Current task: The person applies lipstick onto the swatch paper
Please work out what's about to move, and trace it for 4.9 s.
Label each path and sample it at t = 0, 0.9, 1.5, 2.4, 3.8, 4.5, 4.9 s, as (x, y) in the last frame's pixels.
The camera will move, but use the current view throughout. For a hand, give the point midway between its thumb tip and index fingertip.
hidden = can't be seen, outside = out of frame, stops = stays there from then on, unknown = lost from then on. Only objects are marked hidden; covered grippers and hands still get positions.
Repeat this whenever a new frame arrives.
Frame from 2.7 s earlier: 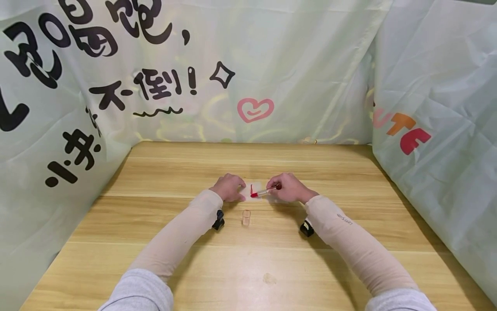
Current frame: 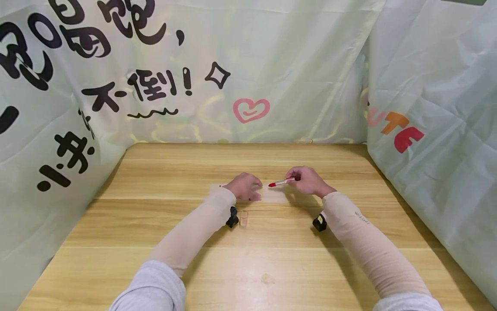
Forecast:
red lipstick in silver tube: (283, 182) (285, 181) (284, 182) (285, 185) (286, 194) (286, 188) (284, 184)
right hand: (290, 182) (292, 180) (292, 180) (293, 185) (294, 193) (295, 188) (293, 184)

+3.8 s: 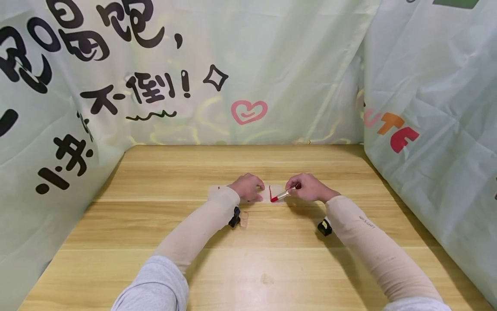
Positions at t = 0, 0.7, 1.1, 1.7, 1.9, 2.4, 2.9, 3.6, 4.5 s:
red lipstick in silver tube: (284, 194) (284, 189) (282, 185) (267, 182) (264, 182) (252, 185) (250, 187) (249, 187) (254, 190)
left hand: (268, 195) (268, 195) (265, 187) (258, 183) (258, 185) (258, 185) (253, 186) (251, 185) (247, 185)
right hand: (293, 193) (293, 188) (291, 184) (280, 182) (275, 182) (265, 185) (260, 187) (257, 189) (255, 192)

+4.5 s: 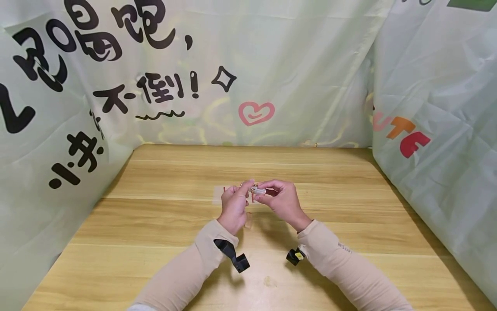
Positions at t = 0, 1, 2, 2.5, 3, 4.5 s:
red lipstick in silver tube: (259, 191) (263, 187) (274, 196) (273, 196) (273, 196) (262, 210)
clear lipstick cap: (249, 221) (249, 221) (248, 220) (247, 219) (244, 211) (253, 211)
left hand: (252, 186) (259, 189) (255, 217) (256, 220) (255, 212) (262, 214)
right hand: (260, 193) (269, 190) (280, 199) (281, 199) (281, 199) (265, 210)

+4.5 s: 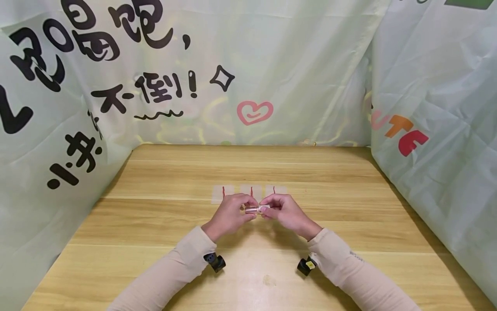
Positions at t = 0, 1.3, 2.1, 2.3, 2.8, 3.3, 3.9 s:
red lipstick in silver tube: (261, 209) (267, 208) (282, 193) (286, 192) (294, 189) (296, 193) (297, 195)
clear lipstick cap: (252, 210) (259, 204) (278, 186) (282, 186) (291, 184) (295, 188) (297, 191)
left hand: (261, 214) (257, 203) (228, 196) (224, 196) (221, 198) stops
right hand: (264, 209) (271, 212) (285, 196) (289, 193) (296, 189) (299, 195) (301, 197)

